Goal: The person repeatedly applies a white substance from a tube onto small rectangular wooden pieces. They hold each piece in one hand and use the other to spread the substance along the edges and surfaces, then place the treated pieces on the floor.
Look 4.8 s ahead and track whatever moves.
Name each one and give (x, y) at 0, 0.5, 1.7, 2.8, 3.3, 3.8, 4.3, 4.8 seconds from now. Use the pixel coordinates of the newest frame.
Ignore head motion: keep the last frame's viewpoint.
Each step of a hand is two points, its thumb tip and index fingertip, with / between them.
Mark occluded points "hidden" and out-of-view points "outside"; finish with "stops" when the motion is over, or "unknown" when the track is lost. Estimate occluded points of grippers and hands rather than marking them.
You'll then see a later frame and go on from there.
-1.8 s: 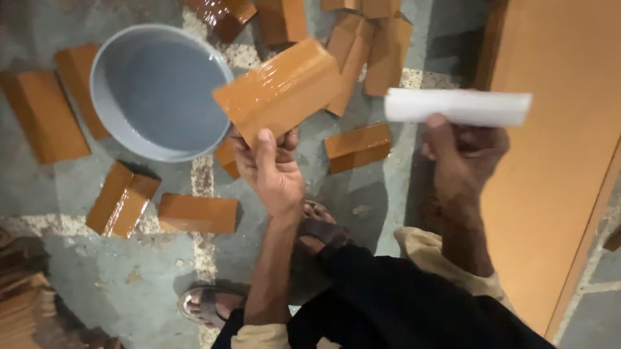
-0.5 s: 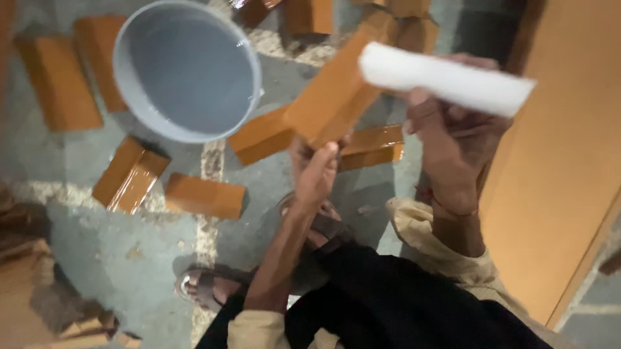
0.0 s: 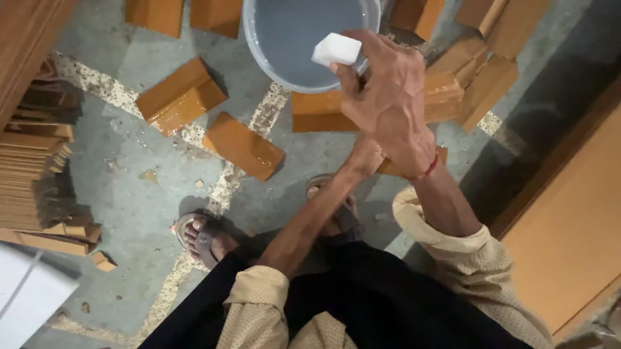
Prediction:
white foam strip: (337, 49) (389, 23) (527, 106) (505, 131) (559, 124) (518, 123) (547, 144) (509, 138)
brown angled wooden piece: (432, 97) (407, 98) (422, 101) (423, 111) (432, 110) (427, 118) (418, 105) (426, 100)
left hand: (395, 117)/(400, 106) (389, 114)/(396, 103) (389, 137)/(402, 136) (392, 146)/(401, 148) (398, 145)/(407, 145) (398, 149)/(404, 148) (393, 143)/(403, 142) (398, 144)/(403, 151)
right hand: (339, 62)/(340, 38) (411, 19)/(402, 24) (517, 113)/(540, 103) (488, 137)/(504, 123) (545, 130)/(554, 128) (502, 131)/(521, 123) (527, 144)/(537, 139) (493, 139)/(517, 127)

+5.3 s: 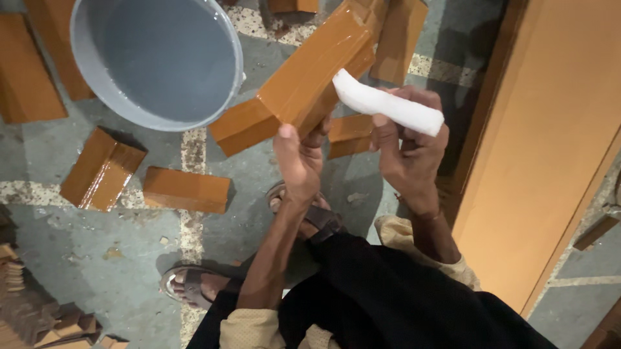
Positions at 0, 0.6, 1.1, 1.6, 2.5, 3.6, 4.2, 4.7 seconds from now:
white foam strip: (388, 105) (390, 105) (400, 54) (430, 40) (495, 81) (251, 39) (384, 35) (408, 27)
brown angled wooden piece: (316, 70) (329, 62) (327, 66) (324, 65) (318, 53) (317, 83) (319, 53) (322, 56)
left hand: (286, 131)/(303, 106) (300, 128)/(305, 110) (305, 130)/(312, 113) (296, 132)/(298, 112) (292, 127)/(293, 107) (310, 112)/(307, 95) (309, 121)/(307, 104) (308, 124)/(308, 116)
right hand: (377, 115)/(391, 96) (374, 113)/(385, 95) (384, 63)/(384, 48) (425, 60)/(427, 48) (453, 79)/(479, 62) (244, 37)/(247, 29) (372, 47)/(380, 46) (387, 34)/(387, 32)

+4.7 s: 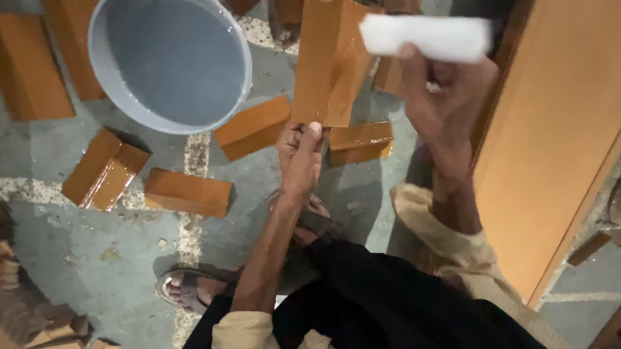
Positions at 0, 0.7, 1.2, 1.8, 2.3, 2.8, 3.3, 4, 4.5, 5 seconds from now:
white foam strip: (425, 38) (415, 68) (407, 108) (402, 112) (390, 124) (400, 121) (451, 125) (430, 134) (478, 127) (475, 118)
brown angled wooden piece: (333, 60) (324, 60) (323, 59) (324, 60) (334, 57) (342, 64) (322, 45) outside hidden hidden
brown angled wooden piece: hidden hidden (369, 51) (369, 51) (369, 51) (369, 51) (369, 51) (369, 51) (365, 39) (370, 81)
left hand: (313, 126)/(315, 118) (304, 119)/(309, 110) (298, 114)/(302, 116) (300, 109)/(303, 110) (305, 111)/(312, 106) (305, 115)/(304, 119) (309, 104)/(311, 100) outside (354, 82)/(325, 73) (342, 101)/(334, 87)
right hand: (405, 43)/(404, 42) (402, 71)/(404, 62) (400, 108)/(397, 95) (391, 116)/(393, 99) (386, 131)/(382, 118) (395, 128)/(393, 117) (440, 130)/(436, 124) (419, 138)/(409, 133) (471, 128)/(466, 120) (468, 122)/(464, 109)

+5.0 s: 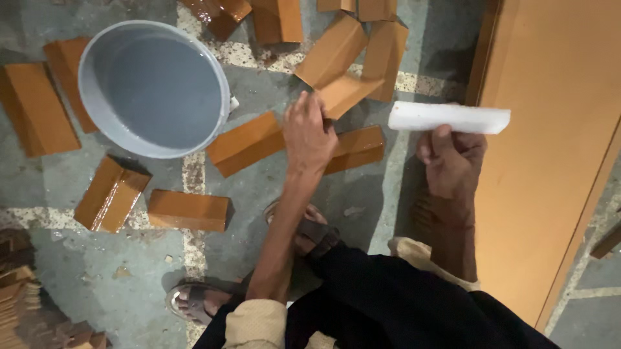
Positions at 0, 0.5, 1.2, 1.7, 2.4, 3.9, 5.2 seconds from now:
white foam strip: (449, 118) (165, 107) (180, 69) (312, 86) (363, 85) (349, 191) (346, 188)
brown angled wooden piece: (345, 95) (305, 141) (287, 149) (281, 157) (288, 165) (265, 161) (266, 157)
left hand: (329, 115)/(318, 103) (297, 125)/(284, 110) (282, 122)/(296, 118) (271, 126)/(290, 123) (282, 140)/(297, 133) (251, 143)/(269, 138) (253, 138)/(271, 134)
right hand: (443, 123)/(439, 111) (182, 117)/(161, 103) (210, 31)/(214, 45) (314, 102)/(321, 117) (343, 98)/(355, 76) (349, 193)/(331, 184) (354, 193)/(325, 177)

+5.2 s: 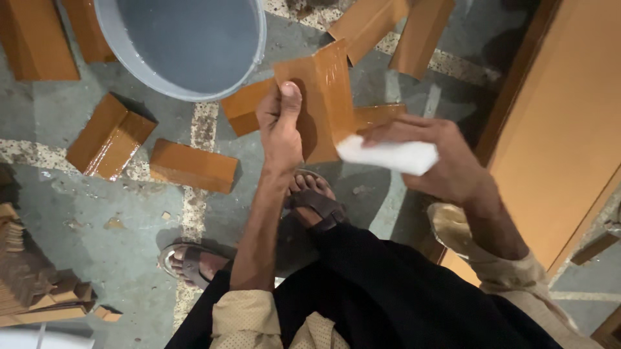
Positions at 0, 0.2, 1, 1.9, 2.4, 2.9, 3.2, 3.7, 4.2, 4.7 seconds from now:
white foam strip: (387, 155) (432, 86) (393, 104) (504, 119) (455, 69) (411, 121) (453, 88) (203, 53) (309, 29) (464, 36)
brown angled wooden piece: (316, 102) (318, 102) (302, 84) (327, 54) (344, 55) (347, 62) (367, 65) (364, 36) (344, 77) (349, 52)
left hand: (291, 85)/(309, 85) (291, 87)/(309, 83) (259, 85)/(278, 95) (293, 98)/(279, 81) (332, 130)/(335, 103) (308, 125)/(328, 99) (323, 107)/(335, 80) (322, 87)/(335, 66) (309, 93)/(320, 79) (310, 108)/(326, 104)
right hand: (393, 163)/(367, 140) (407, 85)/(409, 57) (387, 123)/(373, 90) (470, 122)/(485, 105) (435, 66)/(450, 41) (394, 125)/(397, 107) (417, 94)/(428, 70) (201, 65)/(200, 39) (307, 42)/(313, 41) (443, 42)/(455, 32)

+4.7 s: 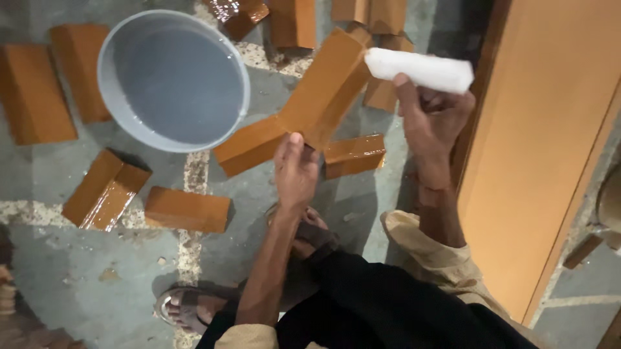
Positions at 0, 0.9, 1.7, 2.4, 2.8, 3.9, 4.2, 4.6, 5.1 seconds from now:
white foam strip: (419, 70) (420, 87) (430, 90) (420, 68) (392, 129) (371, 153) (361, 130) (374, 121) (385, 99)
left hand: (292, 139)/(306, 134) (302, 143)/(314, 140) (288, 140)/(302, 137) (293, 141)/(308, 137) (288, 136)/(298, 143) (294, 125)/(308, 134) (298, 129)/(313, 126) (295, 129)/(310, 120) (279, 127)/(296, 122)
right hand: (402, 75)/(412, 67) (400, 95)/(417, 75) (410, 89)/(422, 78) (407, 74)/(423, 63) (377, 130)/(386, 112) (361, 158)/(355, 133) (353, 139)/(349, 116) (369, 122)/(365, 100) (377, 104)/(381, 87)

